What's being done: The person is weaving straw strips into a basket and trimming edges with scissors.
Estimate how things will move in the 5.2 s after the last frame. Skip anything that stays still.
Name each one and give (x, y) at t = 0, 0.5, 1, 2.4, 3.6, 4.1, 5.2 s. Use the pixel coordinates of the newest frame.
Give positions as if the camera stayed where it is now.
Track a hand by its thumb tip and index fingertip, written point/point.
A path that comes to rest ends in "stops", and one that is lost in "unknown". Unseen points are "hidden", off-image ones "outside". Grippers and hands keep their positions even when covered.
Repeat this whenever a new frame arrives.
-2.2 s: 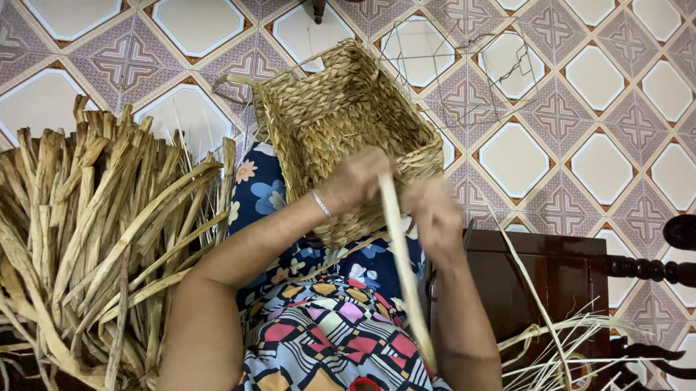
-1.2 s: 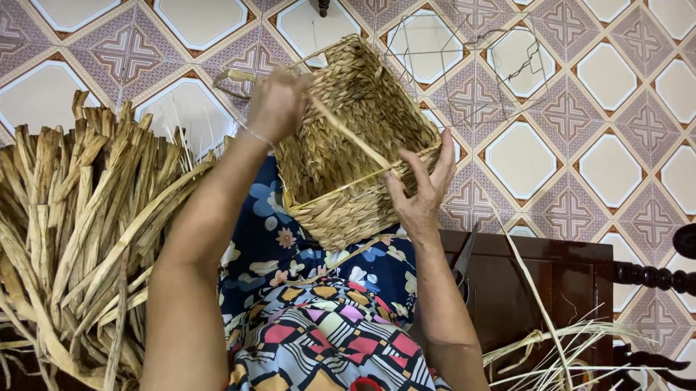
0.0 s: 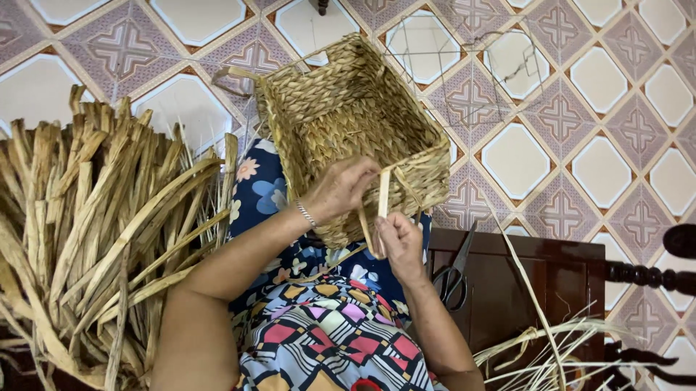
flat straw strip: (380, 234) (373, 250) (335, 115) (339, 127) (380, 208) (329, 134) (369, 206)
left hand: (375, 177)/(375, 171) (390, 195)/(387, 171) (360, 173)/(353, 166) (362, 155)/(359, 160) (370, 185)/(372, 152) (355, 148)/(353, 136) (359, 179)/(360, 156)
right hand: (381, 221)/(381, 234) (364, 270)/(366, 263) (375, 187)/(375, 168) (404, 187)/(405, 172) (364, 221)/(378, 220) (382, 172)/(373, 178) (356, 205)/(369, 210)

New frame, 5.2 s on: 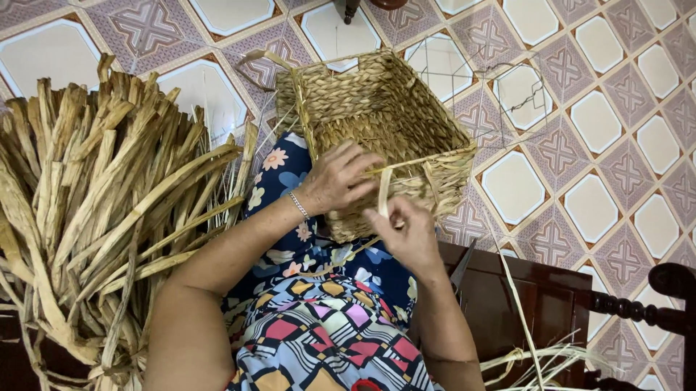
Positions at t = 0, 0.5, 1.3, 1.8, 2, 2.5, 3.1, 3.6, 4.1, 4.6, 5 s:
woven straw basket: (376, 141) (376, 141) (391, 133) (392, 138) (391, 142) (390, 139) stops
flat straw strip: (384, 210) (338, 118) (401, 162) (396, 194) (349, 198) (354, 121) (366, 122) (384, 138) (391, 141) (389, 147) (394, 186)
left hand: (375, 182)/(379, 161) (372, 159)/(360, 163) (382, 159)/(382, 156) (392, 166)/(393, 148) (392, 173)/(394, 161) (378, 129)/(368, 104) (365, 111)/(367, 97) (385, 152)/(388, 147) (390, 174)/(394, 155) (389, 168)/(389, 158) (389, 168)/(399, 147)
right hand: (371, 207)/(383, 214) (393, 176)/(389, 160) (396, 168)/(399, 169) (393, 199)/(395, 202) (367, 218)/(366, 231) (410, 156)/(406, 159) (393, 176)/(401, 161) (394, 176)/(408, 156) (393, 178)/(410, 157) (394, 185)/(402, 178) (404, 208)/(404, 210)

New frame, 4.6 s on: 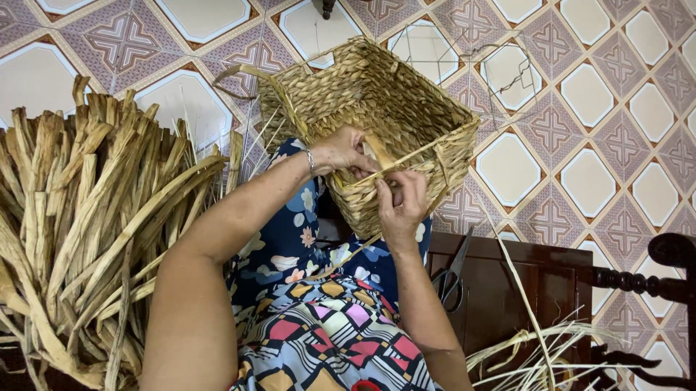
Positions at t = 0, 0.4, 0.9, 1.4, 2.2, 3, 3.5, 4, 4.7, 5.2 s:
flat straw strip: (373, 144) (382, 183) (383, 223) (373, 229) (348, 129) (349, 126) (359, 139) (366, 145) (373, 186) (354, 205)
left hand: (376, 166)/(375, 155) (374, 166)/(383, 144) (375, 179)/(381, 167) (368, 183)/(365, 174) (370, 158)/(373, 156) (338, 129)/(345, 102) (357, 149)/(361, 144) (370, 168)/(377, 153) (353, 181)/(377, 143) (364, 195)/(366, 184)
right hand: (382, 182)/(389, 175) (393, 205)/(394, 207) (393, 277)/(397, 275) (372, 213)/(375, 229) (413, 164)/(405, 158) (376, 185)/(371, 172) (371, 188)/(366, 178) (370, 190)/(370, 183) (385, 227)/(389, 228) (382, 172)/(374, 156)

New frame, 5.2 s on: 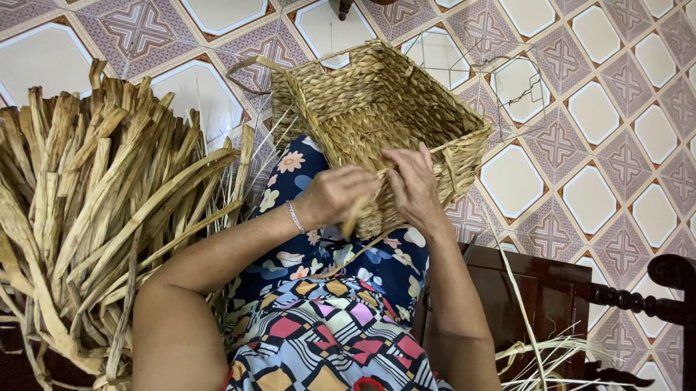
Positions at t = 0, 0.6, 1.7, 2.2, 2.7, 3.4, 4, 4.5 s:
flat straw strip: (362, 202) (357, 146) (372, 151) (374, 152) (371, 182) (369, 213) (359, 214) (343, 149)
left hand: (372, 193)/(374, 183) (353, 135)/(351, 114) (375, 170)/(380, 163) (369, 176)/(380, 167) (366, 168)/(377, 156) (362, 193)/(365, 181) (362, 194)/(367, 172) (351, 161)/(343, 126)
right hand: (392, 171)/(384, 154) (382, 179)/(384, 175) (372, 197)/(370, 185) (368, 185)/(378, 182) (383, 201)/(385, 207) (388, 233)/(387, 241) (357, 212)/(364, 225) (381, 186)/(384, 171)

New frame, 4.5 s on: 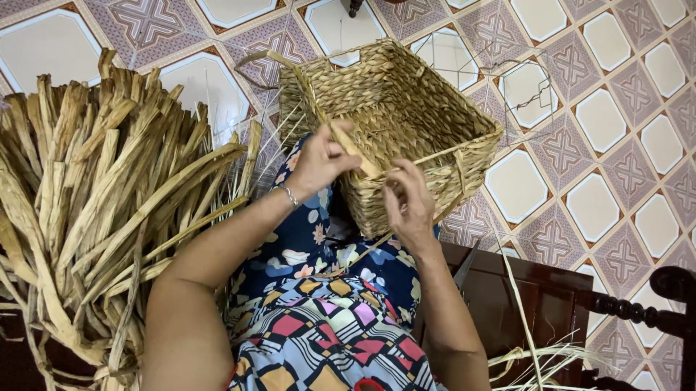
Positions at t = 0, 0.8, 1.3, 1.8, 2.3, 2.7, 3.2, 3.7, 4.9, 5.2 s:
flat straw strip: (350, 148) (362, 152) (368, 159) (376, 166) (377, 164) (370, 165) (375, 166) (373, 171) (362, 210) (353, 207)
left hand: (357, 160)/(351, 124) (358, 149)/(365, 144) (364, 169)/(373, 158) (369, 177)/(377, 162) (372, 175)/(386, 161) (374, 182)/(377, 165) (366, 178)/(376, 169) (360, 169)/(372, 160) (366, 191)/(363, 183) (366, 207)/(363, 184)
right hand: (387, 187)/(390, 172) (361, 202)/(370, 184) (362, 201)/(370, 183) (368, 202)/(372, 186) (377, 187)/(381, 182) (373, 193)/(376, 184) (372, 191)/(386, 184) (379, 187)/(385, 192) (355, 219)/(364, 232) (351, 211)/(357, 222)

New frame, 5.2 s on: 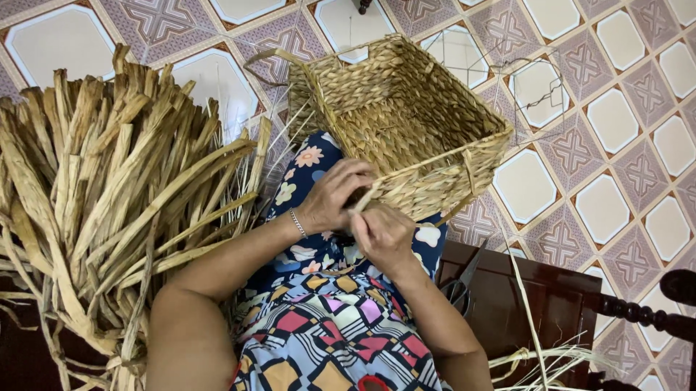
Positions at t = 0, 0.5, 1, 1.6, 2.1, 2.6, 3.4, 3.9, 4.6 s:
woven straw basket: (401, 129) (399, 129) (430, 139) (378, 156) (378, 164) (379, 171) (375, 167) (376, 164) (384, 165)
flat straw strip: (360, 205) (356, 156) (460, 123) (457, 144) (455, 176) (466, 184) (472, 173) (465, 178) (469, 183)
left hand: (373, 205)/(370, 182) (361, 166)/(366, 158) (450, 111)/(426, 132) (444, 133)/(435, 146) (442, 173)/(442, 175) (456, 188)/(446, 174) (464, 175)/(475, 170) (448, 187)/(460, 176) (454, 186)/(459, 178)
right hand: (357, 209)/(363, 221) (353, 199)/(409, 159) (460, 166)/(534, 100) (463, 185)/(502, 127) (456, 209)/(480, 169) (456, 198)/(478, 178) (457, 189)/(485, 171) (456, 196)/(482, 186) (457, 197)/(466, 200)

